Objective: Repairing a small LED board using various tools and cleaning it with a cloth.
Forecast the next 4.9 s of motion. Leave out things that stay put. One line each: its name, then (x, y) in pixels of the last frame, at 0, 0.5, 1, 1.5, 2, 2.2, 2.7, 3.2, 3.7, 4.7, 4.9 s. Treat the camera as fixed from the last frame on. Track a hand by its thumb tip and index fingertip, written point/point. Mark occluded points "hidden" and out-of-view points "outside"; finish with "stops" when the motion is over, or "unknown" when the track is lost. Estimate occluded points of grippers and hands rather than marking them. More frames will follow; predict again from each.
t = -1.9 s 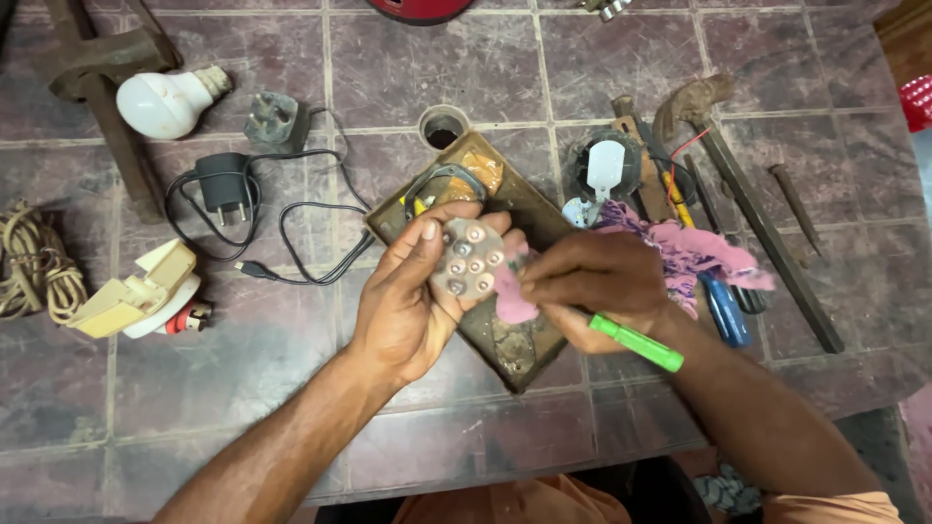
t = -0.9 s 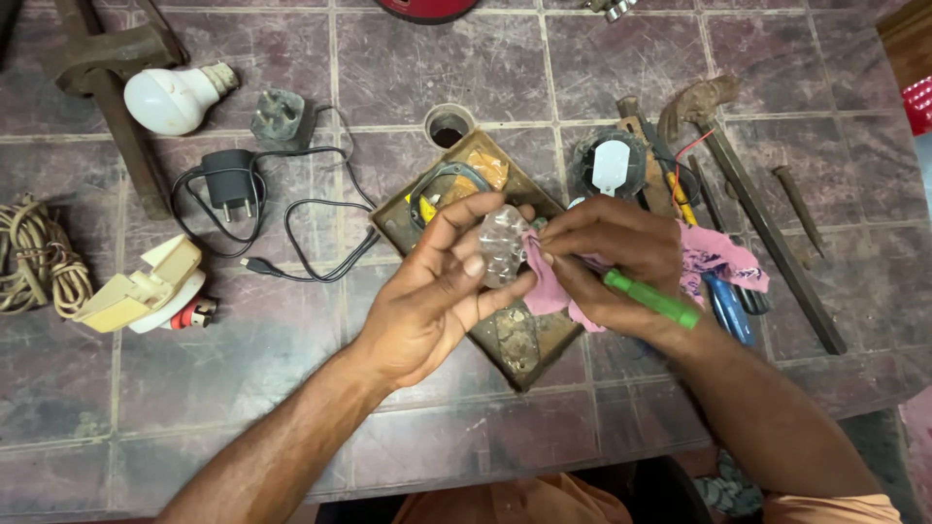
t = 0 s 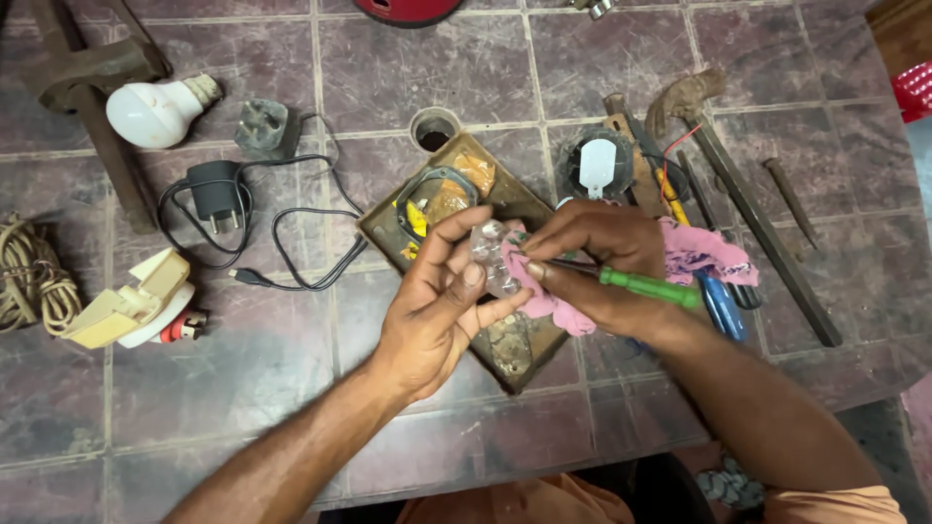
clear round LED lens plate: (494, 258) (496, 260) (478, 250) (490, 252) (472, 246) (472, 243) (457, 233) (463, 236) (467, 240) (479, 246) (487, 247)
pink patterned cloth: (681, 253) (685, 252) (672, 253) (676, 253) (661, 254) (673, 251) (680, 252) (682, 252) (669, 253) (689, 250) (545, 310)
green-handled screwdriver: (613, 277) (619, 283) (597, 312) (609, 315) (568, 357) (605, 317) (622, 321) (611, 322) (601, 334) (635, 286) (664, 283)
left hand: (476, 269)/(485, 212) (471, 268)/(485, 216) (454, 257)/(462, 213) (488, 279)/(478, 221) (470, 265)/(454, 215) (482, 277)/(457, 224) (466, 267)/(431, 209) (473, 272)/(440, 216) (469, 268)/(439, 217) (446, 248)/(474, 194) (456, 255)/(477, 196)
right hand: (534, 268)/(536, 259) (530, 274)/(534, 264) (521, 280)/(528, 272) (527, 275)/(535, 274) (514, 303)/(515, 293) (514, 290)/(521, 289) (536, 295)/(540, 293) (522, 283)/(531, 286) (520, 296)/(525, 297) (560, 302)/(566, 301) (570, 299)/(573, 295)

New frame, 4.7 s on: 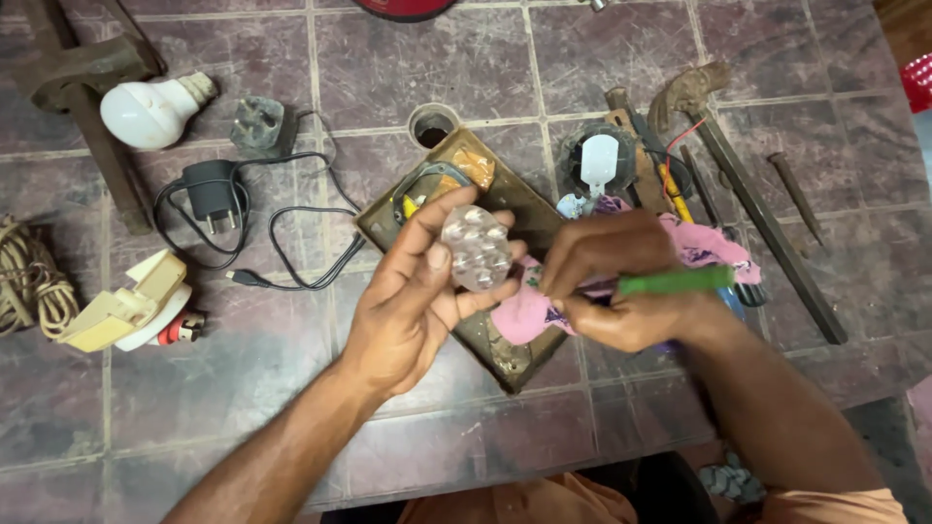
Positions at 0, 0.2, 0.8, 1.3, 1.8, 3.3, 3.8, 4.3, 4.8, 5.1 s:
clear round LED lens plate: (476, 247) (484, 248) (490, 261) (492, 264) (489, 281) (487, 278) (491, 273) (492, 289) (500, 280) (459, 253)
pink patterned cloth: (690, 249) (544, 311) (677, 249) (682, 247) (675, 265) (687, 248) (554, 291) (601, 264) (599, 269) (678, 244)
green-handled screwdriver: (635, 285) (664, 283) (627, 297) (646, 316) (614, 253) (647, 312) (671, 284) (724, 249) (725, 255) (630, 296)
left hand: (442, 250)/(471, 194) (452, 257)/(474, 196) (453, 260)/(488, 207) (452, 258)/(497, 211) (507, 334)/(488, 263) (448, 261)/(493, 232) (516, 310)/(477, 223) (494, 313)/(504, 253) (516, 315)/(507, 241) (420, 237)/(466, 193)
right hand: (560, 302)/(566, 301) (569, 300)/(572, 295) (544, 301)/(550, 301) (551, 314)/(558, 311) (532, 292)/(540, 284) (560, 304)/(567, 307) (566, 280)/(571, 253) (642, 212)/(620, 197) (627, 224)/(619, 210) (555, 320)/(562, 312)

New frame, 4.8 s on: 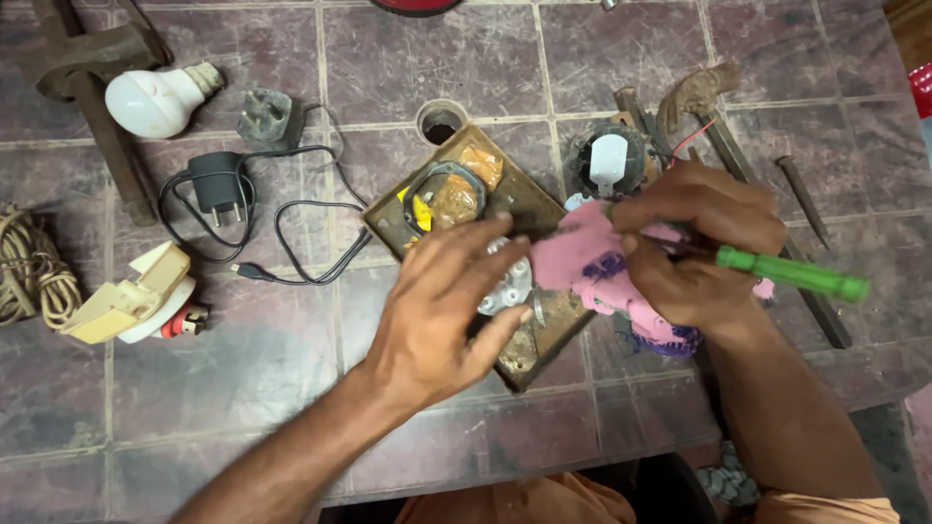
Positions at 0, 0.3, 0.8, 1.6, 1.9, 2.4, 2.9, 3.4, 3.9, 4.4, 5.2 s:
clear round LED lens plate: (508, 279) (468, 251) (481, 259) (504, 280) (493, 267) (504, 277) (498, 269) (470, 248) (485, 259) (492, 261) (500, 280)
pink patterned cloth: (607, 271) (689, 247) (706, 249) (585, 307) (594, 293) (592, 292) (583, 292) (582, 271) (695, 248) (704, 252) (705, 252)
green-handled screwdriver: (735, 259) (639, 298) (641, 298) (636, 228) (671, 218) (671, 219) (670, 265) (711, 296) (631, 295) (631, 305) (641, 292)
left hand: (523, 315)/(516, 240) (429, 234)/(475, 191) (437, 243)/(487, 199) (497, 314)/(506, 241) (510, 300)/(483, 216) (516, 310)/(502, 233) (524, 313)/(518, 258) (427, 226)/(485, 211) (438, 235)/(496, 218) (458, 247)/(509, 220) (476, 281)/(512, 235)
right hand: (637, 225)/(630, 212) (562, 320)/(570, 313) (548, 288)/(560, 284) (554, 260)/(567, 251) (579, 240)/(594, 231) (582, 239)/(590, 233) (579, 235)/(591, 240) (604, 251)/(617, 261) (543, 277)/(557, 275) (542, 265)/(560, 267) (551, 270)/(568, 271)

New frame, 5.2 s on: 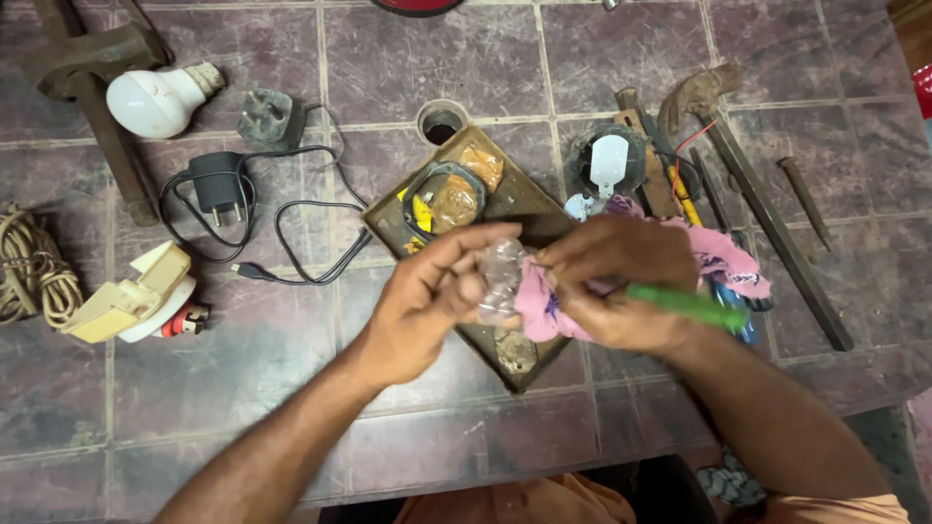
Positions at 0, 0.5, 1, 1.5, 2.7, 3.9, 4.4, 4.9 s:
clear round LED lens plate: (501, 279) (504, 290) (521, 286) (506, 292) (508, 295) (512, 297) (516, 289) (513, 287)
pink patterned cloth: (706, 252) (721, 258) (718, 256) (706, 253) (680, 242) (705, 253) (712, 253) (717, 255)
green-handled screwdriver: (642, 293) (661, 305) (661, 312) (642, 301) (649, 275) (665, 323) (660, 307) (676, 290)
left hand: (477, 281)/(513, 234) (477, 269)/(531, 244) (509, 322)/(529, 245) (498, 302)/(520, 240) (530, 356)/(514, 280) (478, 271)/(538, 250) (509, 325)/(516, 247) (483, 282)/(522, 235)
right hand: (552, 270)/(569, 271) (560, 280)/(581, 281) (551, 287)/(572, 282) (553, 277)/(571, 278) (564, 327)/(572, 310) (567, 308)/(581, 314) (548, 303)/(566, 297) (575, 301)/(588, 297)

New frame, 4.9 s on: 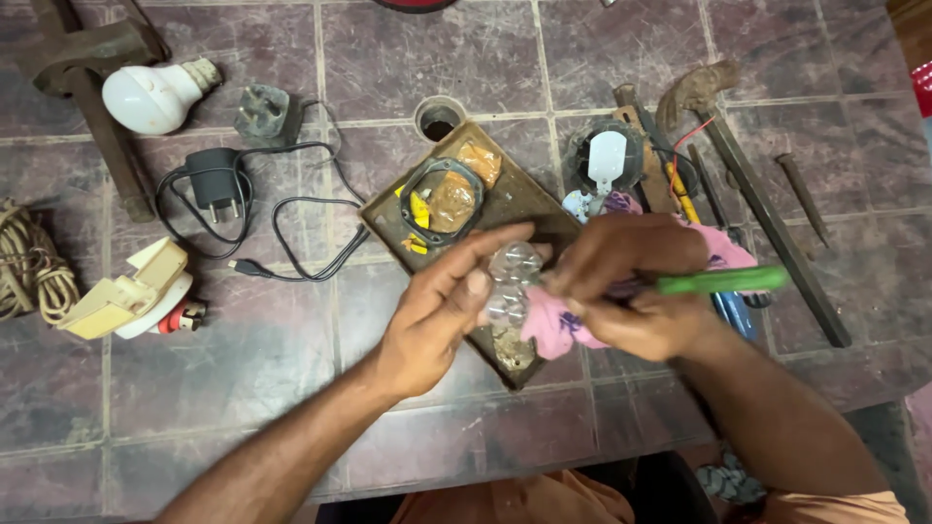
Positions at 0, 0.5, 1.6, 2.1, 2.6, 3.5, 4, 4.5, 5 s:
clear round LED lens plate: (511, 284) (504, 278) (518, 289) (506, 271) (495, 273) (512, 279) (517, 285) (514, 279) (519, 289)
pink patterned cloth: (714, 250) (684, 254) (673, 256) (697, 252) (694, 254) (698, 253) (695, 255) (696, 253) (581, 317)
green-handled screwdriver: (673, 285) (621, 328) (593, 376) (625, 295) (628, 330) (643, 296) (633, 327) (639, 306) (656, 256)
left hand: (481, 278)/(520, 232) (476, 269)/(523, 232) (508, 296)/(523, 248) (515, 321)/(488, 263) (515, 321)/(487, 215) (518, 325)/(510, 216) (522, 332)/(518, 221) (521, 327)/(514, 218) (518, 332)/(526, 227)
right hand: (573, 297)/(586, 293) (526, 298)/(544, 298) (532, 319)/(543, 310) (530, 283)/(541, 276) (527, 305)/(541, 300) (539, 303)/(553, 294) (537, 294)/(555, 293) (539, 310)/(552, 304) (562, 275)/(573, 268)

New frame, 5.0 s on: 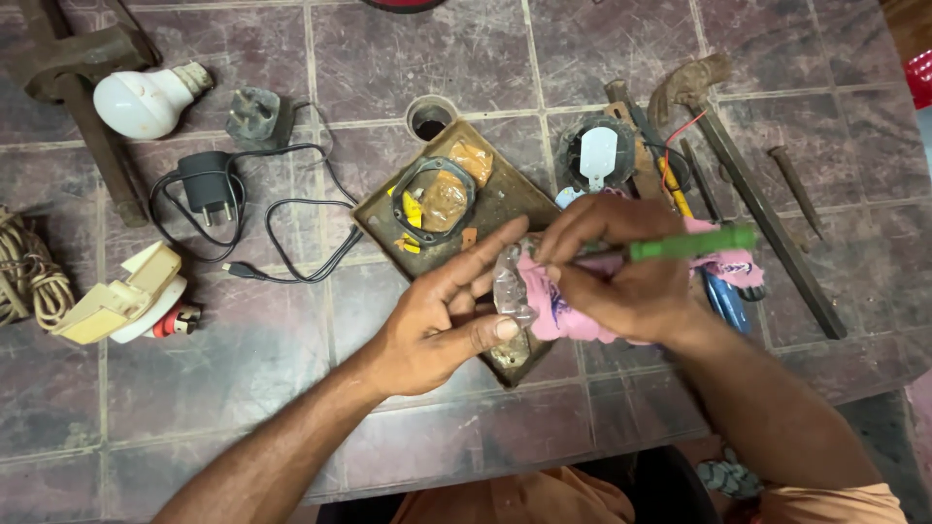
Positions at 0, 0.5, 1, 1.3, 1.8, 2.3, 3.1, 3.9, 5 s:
pink patterned cloth: (572, 313) (593, 298) (580, 312) (691, 245) (692, 248) (670, 246) (673, 248) stops
green-handled screwdriver: (645, 250) (655, 203) (658, 240) (638, 283) (632, 292) (604, 348) (601, 322) (612, 315) (618, 322)
left hand: (509, 328)/(516, 224) (513, 326)/(513, 219) (513, 335)/(519, 223) (507, 331)/(519, 224) (495, 318)/(522, 234) (485, 307)/(520, 228) (494, 304)/(527, 248) (494, 299)/(526, 247) (487, 298)/(517, 231)
right hand: (553, 271)/(563, 264) (596, 262)/(597, 246) (569, 286)/(576, 274) (546, 288)/(551, 281) (546, 284)/(551, 281) (530, 301)/(533, 302) (515, 294)/(521, 291) (527, 283)/(534, 285) (527, 291)/(535, 294)

